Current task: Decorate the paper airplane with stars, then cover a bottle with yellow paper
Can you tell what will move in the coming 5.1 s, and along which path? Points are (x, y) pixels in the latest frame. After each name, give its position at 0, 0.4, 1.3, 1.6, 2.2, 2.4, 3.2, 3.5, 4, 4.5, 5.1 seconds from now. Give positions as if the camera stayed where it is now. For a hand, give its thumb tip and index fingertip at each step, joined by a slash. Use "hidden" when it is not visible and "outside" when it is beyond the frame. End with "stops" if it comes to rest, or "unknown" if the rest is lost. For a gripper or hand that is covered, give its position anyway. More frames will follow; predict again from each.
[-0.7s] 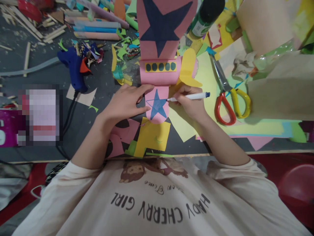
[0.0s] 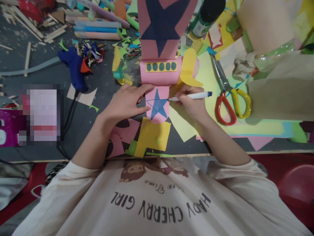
white marker with blue end: (192, 96) (197, 95) (169, 97) (168, 97) (169, 97) (169, 97) (170, 97) (172, 96) stops
right hand: (177, 97)/(179, 100) (178, 86)/(181, 91) (149, 97)/(157, 101) (149, 98)/(156, 102) (149, 98)/(157, 102) (150, 98)/(158, 102) (151, 97)/(161, 102) (152, 96)/(161, 102) (152, 97)/(163, 103) (153, 97)/(164, 103) (153, 95)/(163, 101)

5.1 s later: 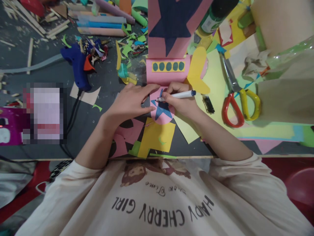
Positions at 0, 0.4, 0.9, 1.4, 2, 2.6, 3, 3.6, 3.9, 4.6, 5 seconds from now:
white marker with blue end: (178, 96) (180, 96) (179, 96) (180, 95) (179, 96) (181, 95) (181, 96) (181, 95) (182, 93) (182, 94) (187, 104)
left hand: (154, 108)/(158, 90) (154, 108)/(157, 90) (154, 108)/(157, 89) (154, 108)/(157, 90) (154, 108)/(157, 90) (154, 107)/(157, 90) (154, 108)/(157, 90) (154, 108)/(156, 90) (155, 108)/(157, 90) (155, 108)/(157, 90) (149, 95)/(157, 88)
right hand: (158, 94)/(168, 101) (159, 97)/(170, 103) (158, 95)/(169, 101) (160, 96)/(170, 102) (162, 95)/(170, 101) (161, 92)/(170, 99) (161, 96)/(171, 101) (162, 94)/(171, 100) (162, 93)/(172, 99) (163, 92)/(173, 99) (166, 96)/(173, 105)

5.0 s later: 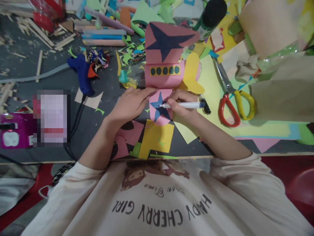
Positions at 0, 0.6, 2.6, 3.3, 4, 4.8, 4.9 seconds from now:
pink paper airplane with blue stars: (164, 74) (163, 69) (172, 75) (170, 78) (169, 73) stops
white marker with blue end: (184, 106) (206, 57) (293, 121) (208, 66) (180, 86) (177, 90) (176, 90)
left hand: (148, 98)/(156, 92) (142, 93)/(152, 88) (144, 89)/(136, 66) (150, 94)/(148, 75) (154, 99)/(148, 75) stops
right hand: (164, 98)/(171, 107) (186, 60)/(195, 49) (255, 118)/(234, 106) (173, 63)/(179, 71) (153, 88)/(162, 89) (153, 90)/(159, 93) (153, 90)/(158, 94)

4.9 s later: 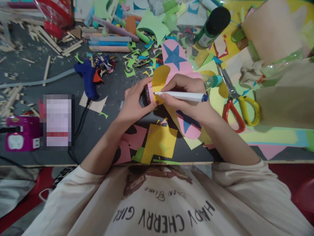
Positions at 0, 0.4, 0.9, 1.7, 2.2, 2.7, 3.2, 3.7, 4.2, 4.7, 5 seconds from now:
white marker with blue end: (182, 96) (185, 96) (194, 92) (195, 101) (191, 102) (186, 109) (179, 113) (183, 112) (184, 96) (184, 98) (184, 102)
right hand: (159, 96)/(163, 99) (160, 95)/(166, 98) (168, 89)/(180, 97) (172, 93)/(179, 99) (169, 95)/(175, 101) (168, 101)/(171, 108) (163, 105)/(164, 112) (164, 104)/(166, 111) (165, 93)/(167, 93) (164, 95)/(166, 97) (162, 99)/(167, 103)

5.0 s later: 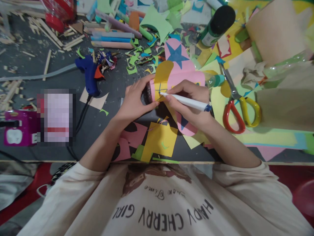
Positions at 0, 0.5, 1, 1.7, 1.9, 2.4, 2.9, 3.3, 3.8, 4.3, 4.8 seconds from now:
white marker with blue end: (186, 101) (182, 108) (187, 98) (190, 102) (189, 105) (185, 109) (182, 103) (182, 103) (186, 108) (202, 97) (196, 96)
left hand: (160, 105)/(156, 78) (160, 104)/(155, 77) (161, 105)/(156, 77) (161, 105)/(156, 77) (161, 105)/(155, 77) (162, 106)/(156, 77) (160, 103)/(156, 77) (159, 104)/(155, 77) (160, 105)/(156, 77) (161, 105)/(155, 77) (158, 110)/(156, 85)
right hand: (164, 97)/(169, 101) (162, 104)/(165, 109) (168, 93)/(171, 95) (164, 96)/(173, 102) (168, 99)/(175, 105) (170, 104)/(173, 108) (162, 100)/(162, 100) (162, 100)/(163, 101) (169, 102)/(172, 107) (172, 92)/(177, 99) (170, 89)/(173, 95)

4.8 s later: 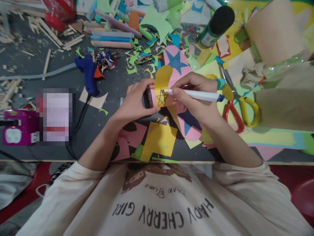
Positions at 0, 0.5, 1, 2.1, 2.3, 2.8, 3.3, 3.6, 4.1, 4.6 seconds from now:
white marker with blue end: (195, 95) (193, 95) (194, 95) (188, 100) (186, 100) (187, 99) (191, 100) (188, 99) (191, 98) (193, 99)
right hand: (169, 89)/(173, 95) (166, 93)/(170, 97) (167, 91)/(174, 97) (164, 96)/(166, 100) (161, 98)/(164, 101) (163, 97)/(165, 100) (164, 95)/(169, 101) (163, 95)/(166, 99) (164, 93)/(170, 100) (165, 93)/(172, 99)

